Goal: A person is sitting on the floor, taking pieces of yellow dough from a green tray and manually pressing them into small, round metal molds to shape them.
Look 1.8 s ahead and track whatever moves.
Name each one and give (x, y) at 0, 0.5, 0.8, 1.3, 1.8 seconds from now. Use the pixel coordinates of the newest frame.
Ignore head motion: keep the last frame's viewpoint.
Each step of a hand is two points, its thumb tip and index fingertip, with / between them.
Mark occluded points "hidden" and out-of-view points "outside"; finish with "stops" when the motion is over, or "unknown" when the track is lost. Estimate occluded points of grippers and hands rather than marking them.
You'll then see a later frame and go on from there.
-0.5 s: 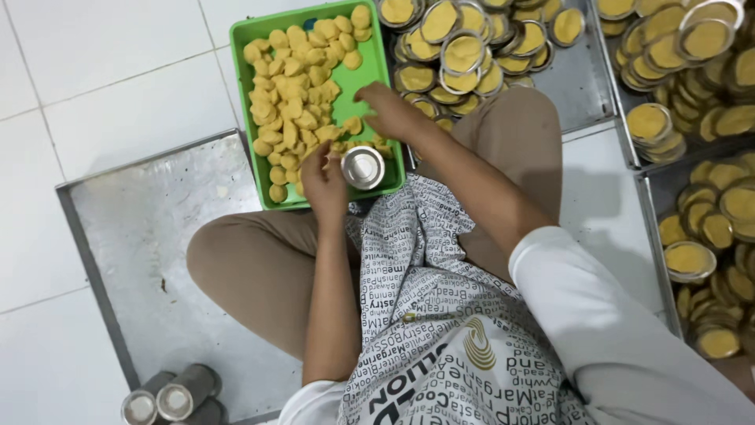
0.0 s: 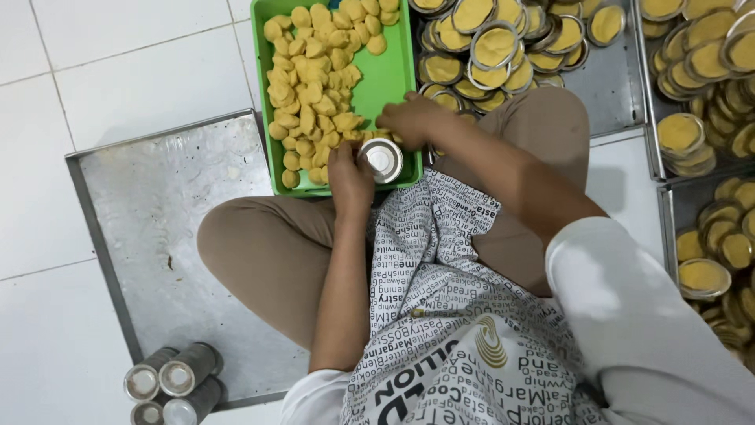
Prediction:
handful of yellow dough pieces: (389, 135) (393, 110) (400, 123) (385, 155) (391, 154)
right hand: (403, 141)/(380, 128) (404, 110)/(393, 89) (406, 116)/(403, 100) (385, 147)/(388, 140) (392, 141)/(399, 132)

